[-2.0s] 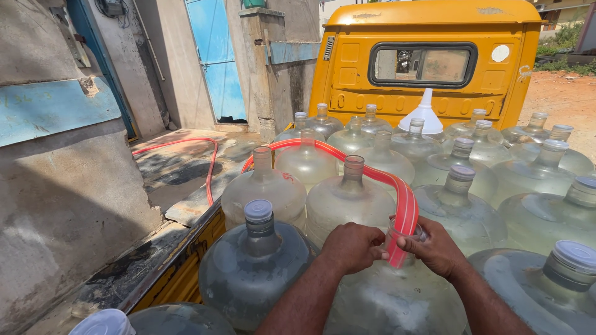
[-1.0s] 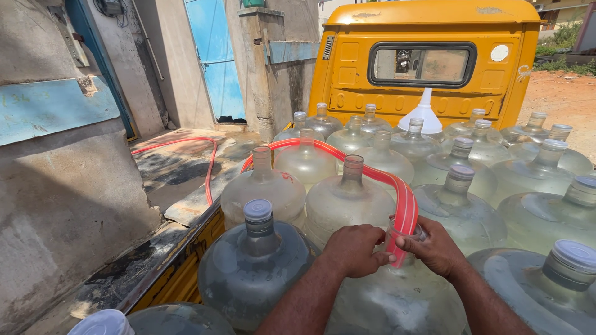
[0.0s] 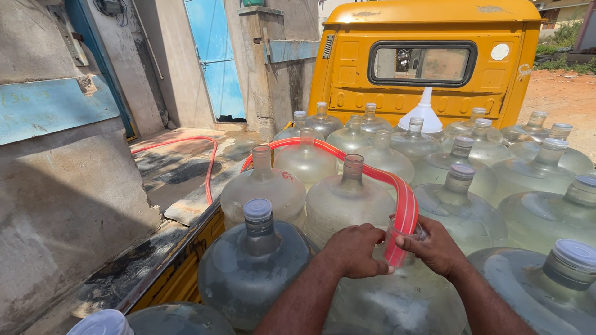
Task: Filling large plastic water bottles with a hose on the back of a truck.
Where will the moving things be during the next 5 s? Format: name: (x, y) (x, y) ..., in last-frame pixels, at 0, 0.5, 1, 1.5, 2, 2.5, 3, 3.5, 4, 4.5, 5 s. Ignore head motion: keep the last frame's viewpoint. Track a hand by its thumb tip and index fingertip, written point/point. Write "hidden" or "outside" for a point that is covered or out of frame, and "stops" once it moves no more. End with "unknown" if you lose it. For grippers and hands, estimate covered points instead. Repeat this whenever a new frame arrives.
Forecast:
left hand: (381, 269)/(379, 243) (376, 266)/(379, 241) (368, 257)/(380, 243) (367, 266)/(358, 222) (357, 240)/(343, 216) (387, 276)/(360, 232) (393, 275)/(364, 225) (393, 274)/(361, 227) (388, 270)/(362, 222) stops

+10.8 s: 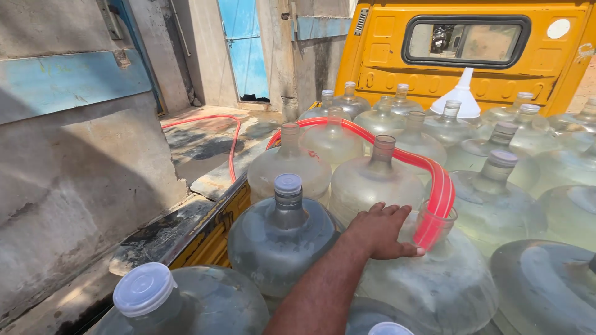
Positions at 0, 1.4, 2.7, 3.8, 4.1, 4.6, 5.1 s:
left hand: (420, 256)/(405, 205) (409, 247)/(411, 229) (401, 242)/(412, 231) (397, 242)/(411, 230) stops

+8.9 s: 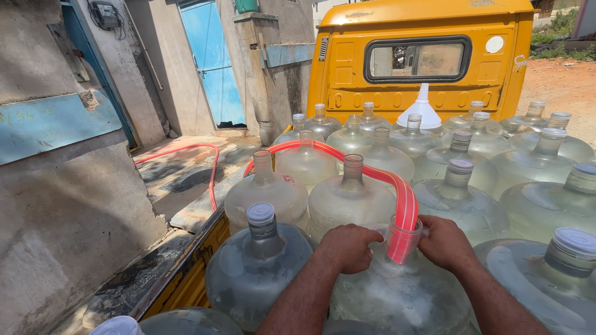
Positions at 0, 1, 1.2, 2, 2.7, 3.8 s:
left hand: (365, 255)/(380, 242) (365, 255)/(380, 242) (366, 255)/(380, 242) (367, 254)/(381, 241) (366, 256)/(381, 243) (373, 230)/(376, 216)

